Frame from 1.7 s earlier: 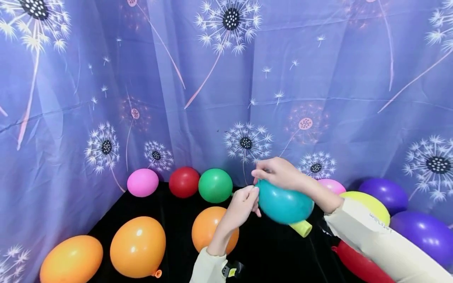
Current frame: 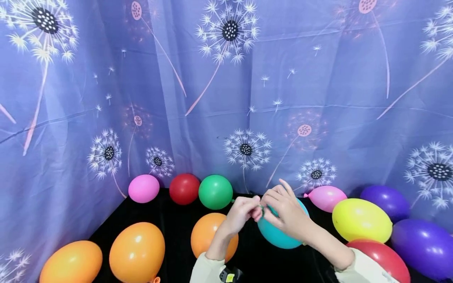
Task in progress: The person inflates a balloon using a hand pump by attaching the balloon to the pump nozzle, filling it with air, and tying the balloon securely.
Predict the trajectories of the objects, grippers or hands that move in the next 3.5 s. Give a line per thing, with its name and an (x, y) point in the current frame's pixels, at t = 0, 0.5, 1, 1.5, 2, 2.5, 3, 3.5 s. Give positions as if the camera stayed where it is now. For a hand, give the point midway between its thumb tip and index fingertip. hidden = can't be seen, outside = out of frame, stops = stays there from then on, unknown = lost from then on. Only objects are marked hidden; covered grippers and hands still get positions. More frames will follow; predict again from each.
teal balloon: (283, 222) (288, 225) (289, 211) (274, 211) (261, 172) (287, 199) (252, 214) (244, 225)
left hand: (260, 209) (261, 208) (261, 206) (270, 204) (284, 204) (297, 213) (270, 199) (265, 205)
right hand: (266, 208) (269, 208) (268, 210) (271, 198) (283, 191) (313, 189) (266, 196) (312, 181)

